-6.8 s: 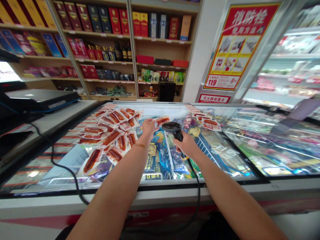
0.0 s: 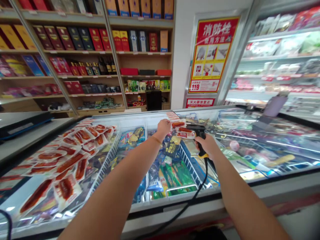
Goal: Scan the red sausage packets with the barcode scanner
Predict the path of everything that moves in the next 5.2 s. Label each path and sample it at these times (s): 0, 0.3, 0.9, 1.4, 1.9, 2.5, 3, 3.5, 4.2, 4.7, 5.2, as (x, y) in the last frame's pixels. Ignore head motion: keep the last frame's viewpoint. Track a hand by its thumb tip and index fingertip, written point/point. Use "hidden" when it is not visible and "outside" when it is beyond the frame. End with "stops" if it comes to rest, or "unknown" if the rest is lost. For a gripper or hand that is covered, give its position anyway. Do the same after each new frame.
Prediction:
black barcode scanner: (198, 133) (205, 130) (184, 136) (158, 137) (162, 140) (164, 140) (161, 141) (160, 142) (149, 147) (145, 149) (155, 145)
red sausage packet: (66, 189) (66, 189) (69, 189) (71, 190) (135, 161) (140, 154) (141, 146) (140, 144) (133, 134) (133, 134) (136, 136)
left hand: (171, 123)/(171, 124) (177, 122)/(176, 120) (146, 142)/(147, 139) (62, 196)/(78, 187) (134, 165)/(136, 160) (137, 164)/(132, 159) (136, 149)/(133, 143) (137, 151)/(138, 145) (128, 143)/(129, 134) (128, 143)/(129, 133) (133, 144)/(132, 135)
right hand: (194, 138)/(198, 138) (198, 135)/(202, 135) (179, 142)/(183, 142) (154, 147)/(158, 144) (157, 147)/(162, 144) (158, 147)/(163, 145) (156, 149)/(162, 147) (155, 150)/(161, 148) (144, 159)/(151, 157) (142, 163)/(147, 159) (151, 153)/(155, 151)

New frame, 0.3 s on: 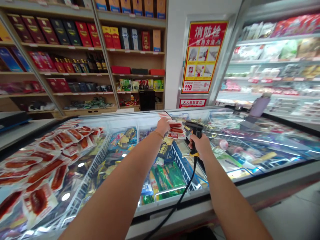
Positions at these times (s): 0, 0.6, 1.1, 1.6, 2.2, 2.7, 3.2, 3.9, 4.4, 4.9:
black barcode scanner: (195, 131) (174, 137) (147, 140) (152, 143) (153, 142) (150, 143) (149, 144) (136, 150) (133, 153) (143, 147)
red sausage packet: (39, 201) (42, 202) (44, 202) (123, 166) (129, 157) (130, 148) (129, 147) (121, 137) (121, 136) (125, 138)
left hand: (168, 122)/(168, 121) (135, 145)/(137, 142) (33, 211)/(54, 199) (122, 169)/(125, 164) (125, 168)/(120, 163) (124, 152)/(122, 146) (125, 154)/(127, 148) (116, 146)/(117, 136) (115, 146)/(117, 136) (121, 146)/(121, 137)
right hand: (189, 136)/(192, 136) (170, 144)/(174, 144) (143, 150)/(148, 146) (146, 150)/(152, 147) (147, 150)/(153, 147) (145, 152)/(151, 149) (144, 153)/(151, 151) (131, 164)/(139, 161) (128, 168)/(134, 163) (139, 157)/(144, 154)

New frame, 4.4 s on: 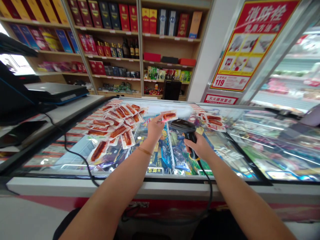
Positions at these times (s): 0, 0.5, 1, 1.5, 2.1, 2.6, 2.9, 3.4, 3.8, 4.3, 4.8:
black barcode scanner: (187, 130) (194, 128) (235, 124) (231, 120) (219, 123) (197, 122) (203, 124) (200, 124) (194, 125) (178, 131) (179, 131)
red sausage packet: (169, 116) (170, 119) (205, 110) (205, 111) hidden hidden hidden hidden hidden hidden hidden
red sausage packet: (127, 139) (127, 139) (127, 139) (127, 139) (138, 137) (148, 135) (154, 134) (165, 131) (167, 125) (164, 117) (164, 116)
left hand: (163, 123)/(164, 115) (166, 125)/(165, 118) (200, 115)/(201, 109) (201, 116)/(200, 110) (166, 127)/(170, 123) unknown
right hand: (184, 141)/(186, 139) (190, 135)/(193, 134) (226, 126)/(230, 127) (224, 127)/(226, 126) (212, 129)/(216, 129) (192, 127)/(195, 127) (197, 128)/(200, 128) (194, 129)/(198, 129) (189, 133)/(193, 132) (178, 142)/(181, 140) (177, 143)/(179, 140)

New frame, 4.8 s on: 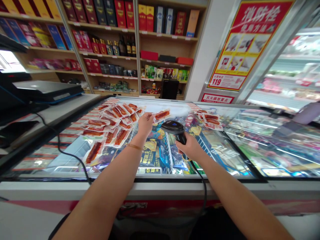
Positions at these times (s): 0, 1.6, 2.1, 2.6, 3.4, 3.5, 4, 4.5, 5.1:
black barcode scanner: (177, 130) (225, 119) (212, 121) (198, 123) (197, 125) (195, 125) (190, 127) (191, 126) (186, 129)
red sausage packet: (121, 137) (121, 137) (128, 141) (135, 144) (164, 123) (161, 121) (168, 128) (168, 122) (165, 115)
right hand: (175, 143)/(177, 140) (218, 126)/(220, 125) (205, 127)/(209, 125) (191, 129)/(195, 129) (191, 132)/(195, 130) (190, 132)/(194, 132) (186, 135)/(190, 135) (187, 135)/(191, 134) (182, 140)/(186, 139)

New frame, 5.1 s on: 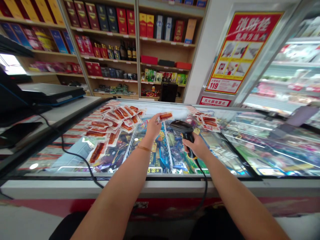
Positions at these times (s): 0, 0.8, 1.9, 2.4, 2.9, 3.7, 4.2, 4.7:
black barcode scanner: (185, 130) (191, 129) hidden (182, 123) (185, 126) (186, 125) (179, 129) (175, 131)
red sausage packet: (165, 117) (172, 122) hidden hidden hidden hidden hidden hidden
red sausage packet: (98, 152) (98, 152) (98, 152) (109, 138) (132, 133) (165, 126) (161, 119) (163, 119)
left hand: (160, 124)/(162, 114) (165, 129)/(167, 119) (184, 128)/(182, 120) (121, 142)/(119, 135) unknown

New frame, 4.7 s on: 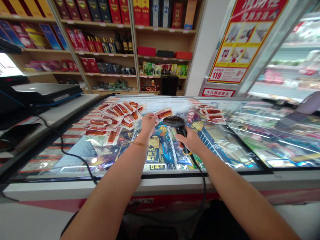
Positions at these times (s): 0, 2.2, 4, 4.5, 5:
black barcode scanner: (178, 125) (189, 113) (187, 118) (185, 120) (178, 122)
red sausage packet: (113, 136) (115, 133) (172, 123) (166, 118) (162, 111)
left hand: (156, 116)/(157, 116) (132, 139)/(125, 135) (167, 128)/(164, 123) (160, 118)/(159, 115) (156, 113)/(155, 113)
right hand: (175, 136)/(179, 135) (182, 121)/(186, 119) (182, 125)/(185, 124) (180, 128)/(185, 127) (175, 133)/(178, 131)

